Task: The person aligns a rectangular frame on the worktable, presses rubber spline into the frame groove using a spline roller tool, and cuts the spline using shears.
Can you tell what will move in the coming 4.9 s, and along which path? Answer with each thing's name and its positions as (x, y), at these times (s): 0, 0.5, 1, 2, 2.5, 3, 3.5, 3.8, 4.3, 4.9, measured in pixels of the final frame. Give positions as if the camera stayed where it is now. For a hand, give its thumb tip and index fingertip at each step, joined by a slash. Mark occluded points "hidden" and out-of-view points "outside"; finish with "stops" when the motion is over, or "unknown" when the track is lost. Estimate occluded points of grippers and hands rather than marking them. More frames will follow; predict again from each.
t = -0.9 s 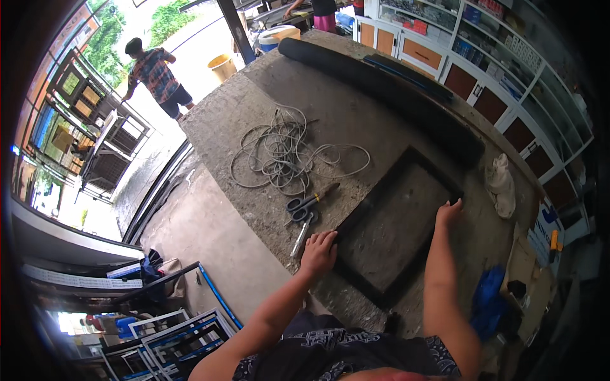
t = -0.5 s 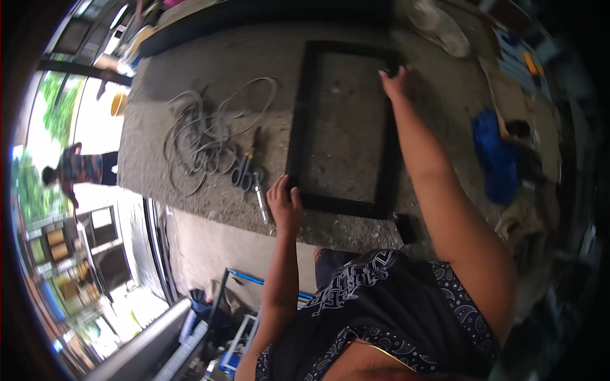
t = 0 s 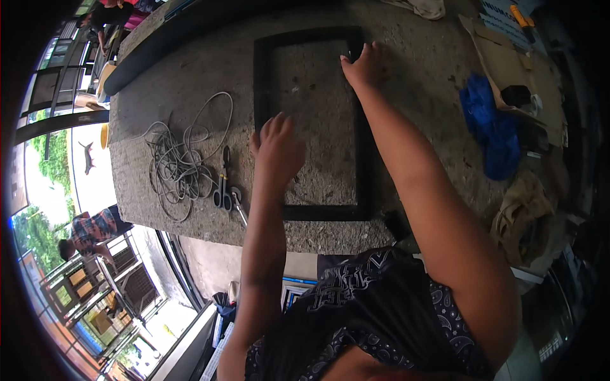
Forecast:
black rectangular screen frame: (311, 122) (310, 122) (314, 122) (318, 126) (319, 126) (319, 126) (318, 127) (322, 126) (318, 129) (324, 122)
left hand: (296, 138)/(288, 119) (340, 71)/(334, 52) (340, 70)/(335, 51) unknown
right hand: (347, 57)/(369, 44) (355, 58)/(361, 46) (364, 55)/(354, 49) (351, 55)/(353, 51) (350, 51)/(356, 48) (353, 53)/(355, 47) (353, 53)/(358, 47) (357, 50)/(361, 32) (351, 53)/(360, 28) (327, 96)/(326, 74)

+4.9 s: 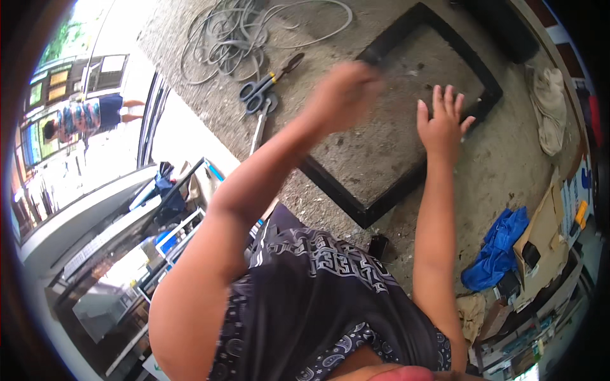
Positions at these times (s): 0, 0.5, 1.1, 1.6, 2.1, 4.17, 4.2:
metal-handled spline roller: (261, 124) (236, 130) (463, 108) (464, 95) (465, 96) (348, 211) (348, 211)
black rectangular screen frame: (396, 116) (383, 109) (386, 105) (391, 106) (389, 110) (361, 127) (360, 125)
left hand: (364, 87)/(362, 79) (231, 145)/(225, 152) (440, 101)/(432, 108) (426, 103)/(430, 93) (428, 102)/(429, 98) (335, 221)/(326, 213) (336, 222)/(326, 214)
right hand: (420, 101)/(436, 85) (397, 113)/(420, 94) (393, 115)/(411, 99) (396, 110)/(410, 100) (392, 119)/(403, 101) (428, 142)/(445, 132) (429, 141)/(446, 131)

